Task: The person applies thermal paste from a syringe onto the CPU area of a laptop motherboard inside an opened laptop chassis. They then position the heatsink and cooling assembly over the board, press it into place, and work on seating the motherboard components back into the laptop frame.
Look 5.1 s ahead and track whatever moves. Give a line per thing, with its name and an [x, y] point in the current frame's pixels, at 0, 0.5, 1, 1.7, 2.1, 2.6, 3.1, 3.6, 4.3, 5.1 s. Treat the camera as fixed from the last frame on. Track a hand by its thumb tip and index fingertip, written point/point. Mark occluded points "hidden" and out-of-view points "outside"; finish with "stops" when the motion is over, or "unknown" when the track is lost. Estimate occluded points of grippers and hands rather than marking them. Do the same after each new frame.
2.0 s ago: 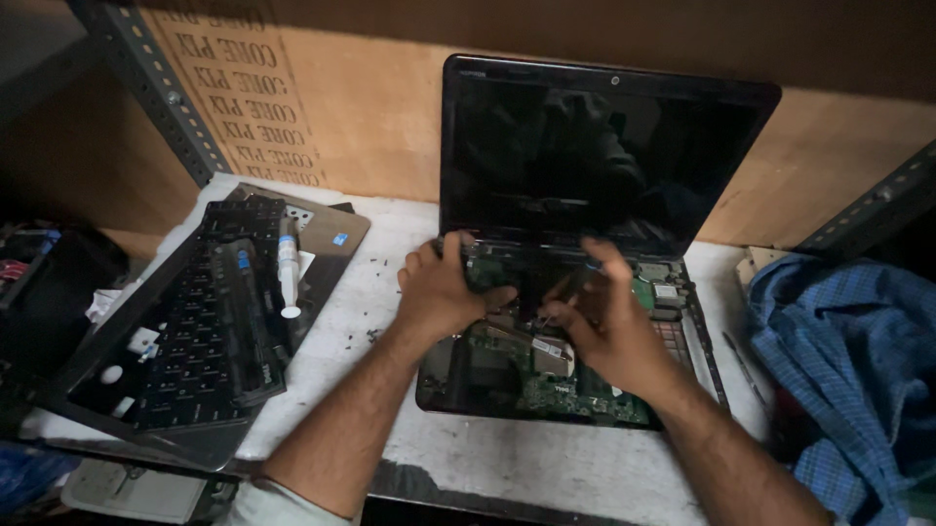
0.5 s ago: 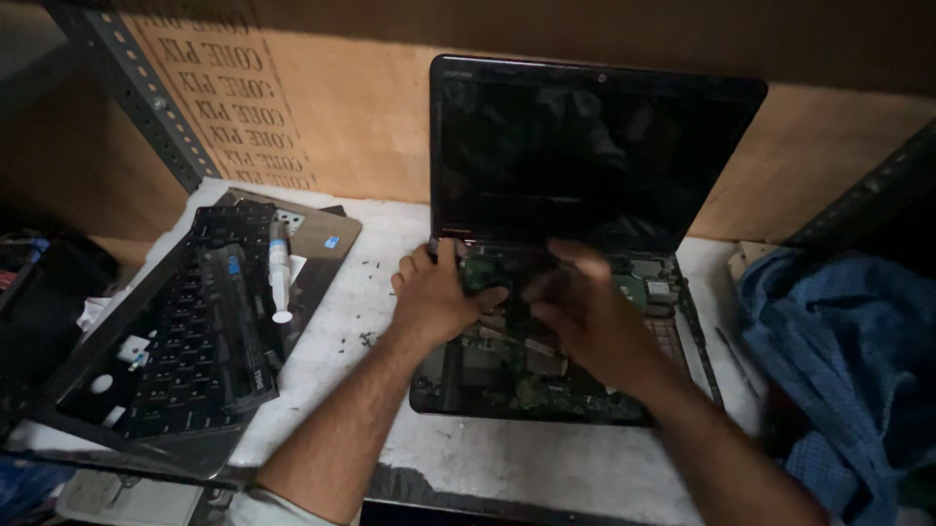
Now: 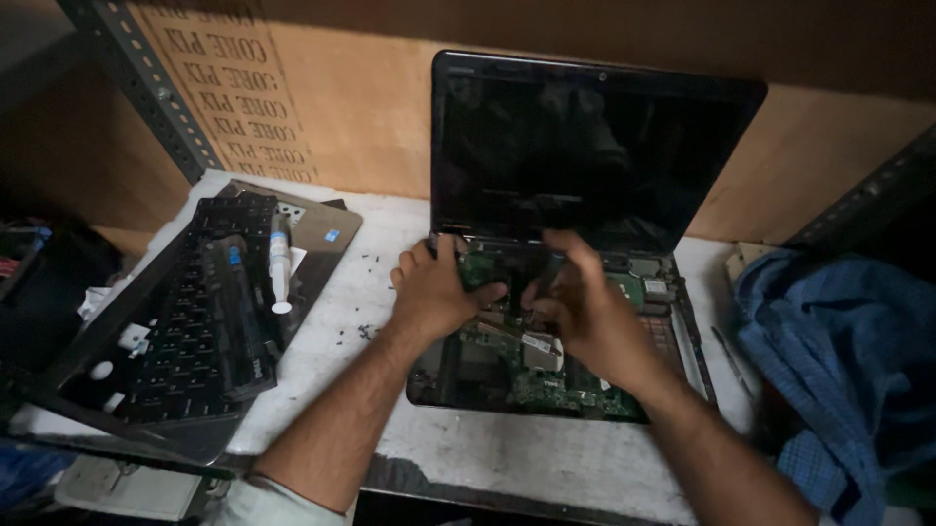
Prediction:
black-handled screwdriver: [546, 281] [549, 286] [550, 286] [564, 281] [566, 277] [574, 277] [591, 272] [613, 257] [579, 229] [589, 251]
left hand: [502, 295]/[455, 242] [502, 293]/[458, 246] [502, 290]/[449, 239] [494, 299]/[442, 269] [495, 295]/[440, 282] [501, 314]/[440, 280] [495, 289]/[460, 265] [495, 272]/[474, 268] [499, 274]/[487, 248] [505, 279]/[494, 248]
right hand: [539, 306]/[549, 232] [535, 310]/[557, 242] [541, 314]/[552, 250] [544, 307]/[572, 236] [548, 301]/[585, 232] [552, 300]/[592, 234] [566, 289]/[624, 228] [585, 271]/[652, 213] [555, 242]/[617, 193] [538, 248]/[583, 222]

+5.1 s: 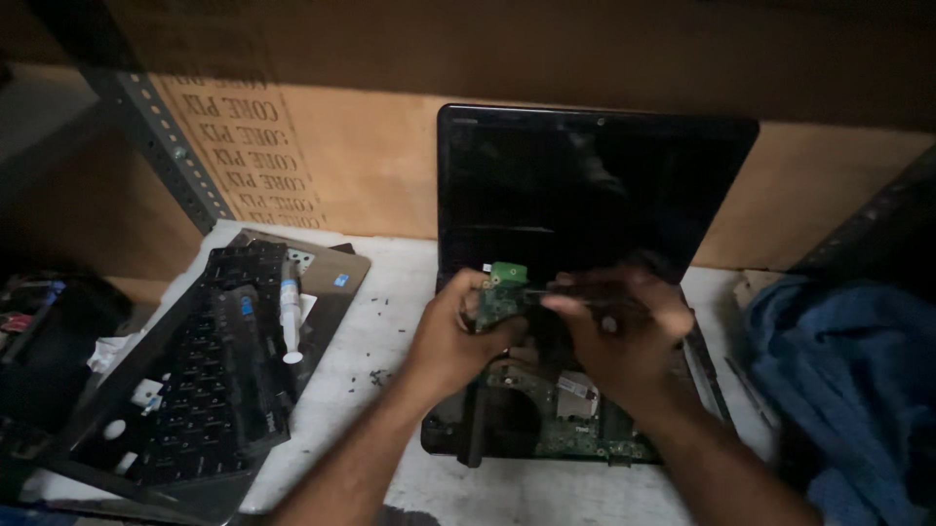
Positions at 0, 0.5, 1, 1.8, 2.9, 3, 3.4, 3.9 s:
black-handled screwdriver: [607, 297] [580, 278] [591, 272] [582, 282] [579, 279] [575, 282] [642, 241] [690, 291]
left hand: [521, 323]/[508, 292] [519, 324]/[507, 294] [523, 324]/[511, 292] [523, 325]/[513, 292] [520, 325]/[510, 293] [520, 322]/[510, 291] [515, 318]/[501, 295] [504, 313]/[492, 284]
right hand: [555, 294]/[599, 269] [534, 293]/[540, 273] [564, 275]/[592, 223] [545, 296]/[551, 254] [536, 293]/[551, 247] [539, 294]/[546, 272] [601, 268]/[683, 206] [653, 313]/[724, 241]

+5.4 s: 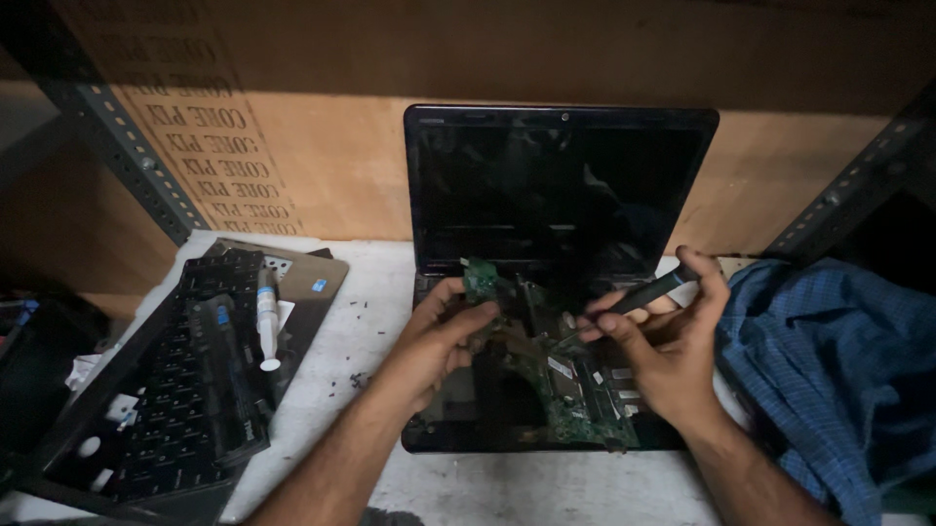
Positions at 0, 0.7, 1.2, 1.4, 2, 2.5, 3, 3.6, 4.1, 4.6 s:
black-handled screwdriver: [641, 297] [625, 305] [603, 305] [590, 315] [559, 302] [566, 308] [564, 310] [562, 310] [595, 289] [589, 307]
green motherboard with copper heatsink: [553, 361] [551, 364] [545, 366] [541, 367] [537, 368] [536, 368] [536, 368] [535, 370] [542, 363] [544, 364]
left hand: [490, 305]/[491, 295] [487, 310]/[484, 297] [484, 303]/[479, 297] [482, 303]/[479, 297] [481, 305]/[476, 297] [482, 305]/[473, 303] [483, 307]/[474, 302] [480, 306]/[472, 300] [450, 278]/[503, 296] [451, 284]/[515, 311]
right hand: [611, 318]/[673, 254] [594, 330]/[657, 263] [583, 337]/[627, 272] [569, 343]/[608, 279] [553, 338]/[568, 256] [544, 339]/[582, 263] [544, 343]/[577, 267] [546, 339]/[574, 266] [564, 320]/[618, 248] [573, 337]/[610, 270]

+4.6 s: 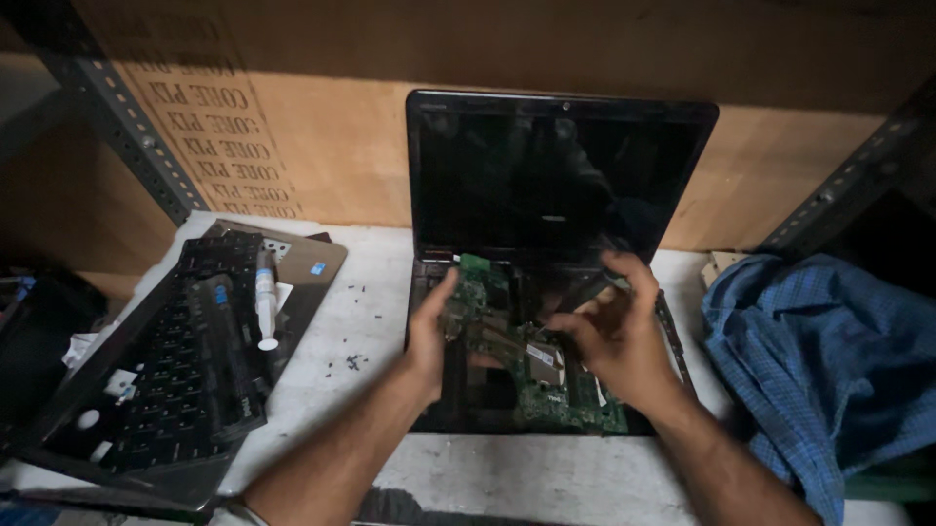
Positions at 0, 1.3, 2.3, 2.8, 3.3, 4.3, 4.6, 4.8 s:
left hand: [447, 269]/[510, 298] [458, 275]/[507, 304] [466, 280]/[507, 306] [466, 284]/[507, 311] [475, 280]/[509, 310] [468, 284]/[461, 281] stops
right hand: [566, 323]/[604, 258] [561, 322]/[602, 256] [562, 321]/[602, 251] [558, 319]/[598, 250] [558, 323]/[590, 256] [566, 330]/[585, 255] stops

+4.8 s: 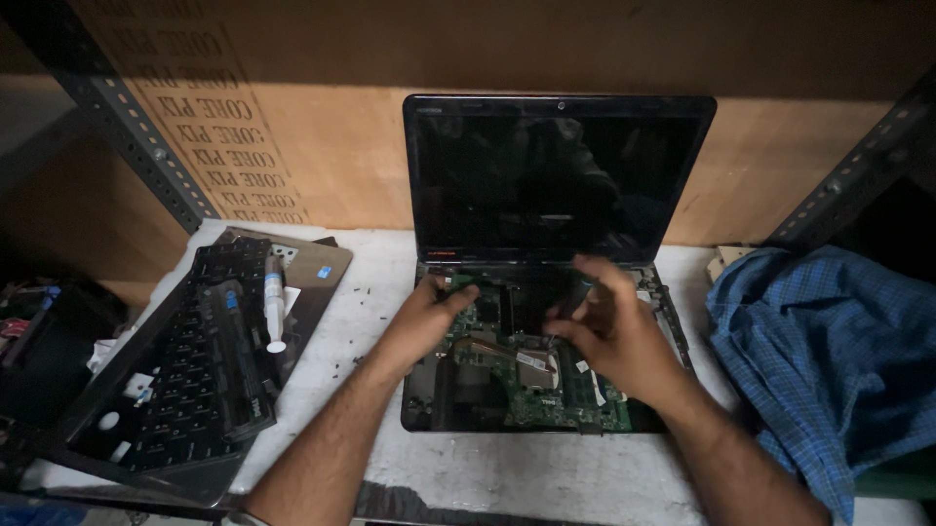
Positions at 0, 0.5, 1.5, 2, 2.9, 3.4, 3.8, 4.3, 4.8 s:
black-handled screwdriver: [572, 300] [581, 297] [576, 303] [567, 313] [565, 302] [569, 306] [565, 310] [595, 283] [556, 340]
left hand: [471, 289]/[467, 285] [457, 288]/[442, 308] [463, 295]/[444, 294] [550, 345]/[542, 296] [553, 349]/[545, 285] [511, 360]/[529, 348] [528, 401]/[549, 380] [506, 358]/[514, 347] [511, 350]/[501, 332]
right hand: [563, 329]/[580, 259] [571, 318]/[593, 255] [571, 326]/[578, 266] [558, 334]/[563, 276] [559, 324]/[579, 275] [562, 328]/[575, 273] [564, 330]/[568, 278] [574, 306]/[606, 248] [551, 368]/[558, 304]

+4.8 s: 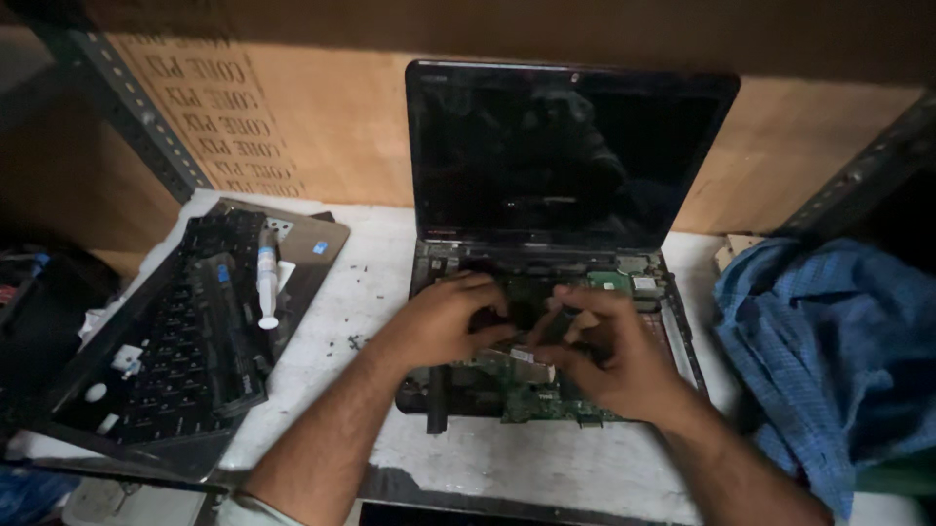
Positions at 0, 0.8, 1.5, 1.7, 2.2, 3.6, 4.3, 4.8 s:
black-handled screwdriver: [556, 329] [549, 342] [552, 343] [548, 338] [547, 332] [542, 335] [542, 331] [572, 305]
right hand: [548, 357]/[559, 291] [540, 370]/[555, 302] [542, 366]/[558, 299] [545, 367]/[548, 305] [541, 362]/[558, 293] [543, 365]/[551, 297] [542, 364]/[546, 295] [569, 342]/[581, 256]

